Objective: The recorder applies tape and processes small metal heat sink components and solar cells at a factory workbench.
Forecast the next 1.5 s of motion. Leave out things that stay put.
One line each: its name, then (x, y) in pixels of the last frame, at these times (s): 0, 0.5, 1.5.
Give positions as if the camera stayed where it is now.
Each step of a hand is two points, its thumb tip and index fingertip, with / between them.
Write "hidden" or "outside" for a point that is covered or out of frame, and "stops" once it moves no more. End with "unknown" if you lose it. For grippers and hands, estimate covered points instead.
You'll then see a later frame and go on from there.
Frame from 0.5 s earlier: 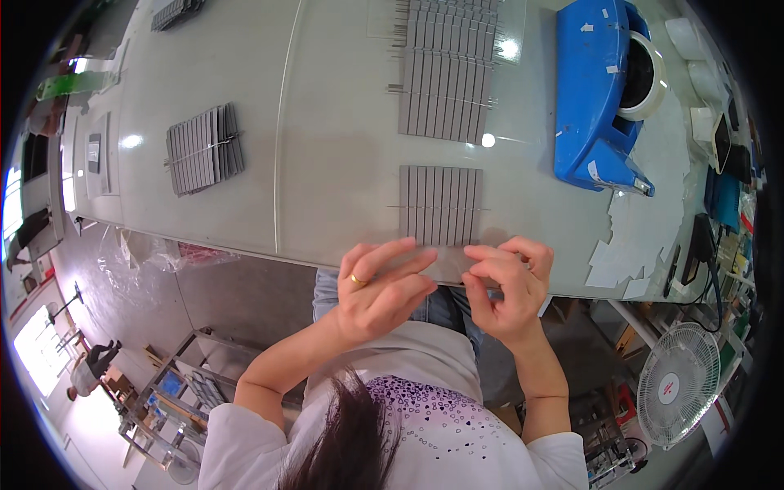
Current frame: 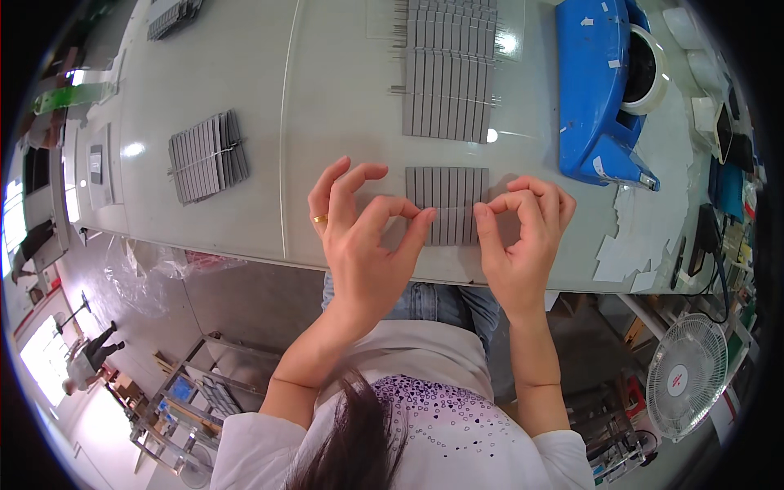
left hand: (420, 218)/(408, 220) (415, 211)/(405, 215) (398, 250)/(412, 215)
right hand: (481, 210)/(494, 213) (477, 209)/(489, 213) (462, 243)/(457, 210)

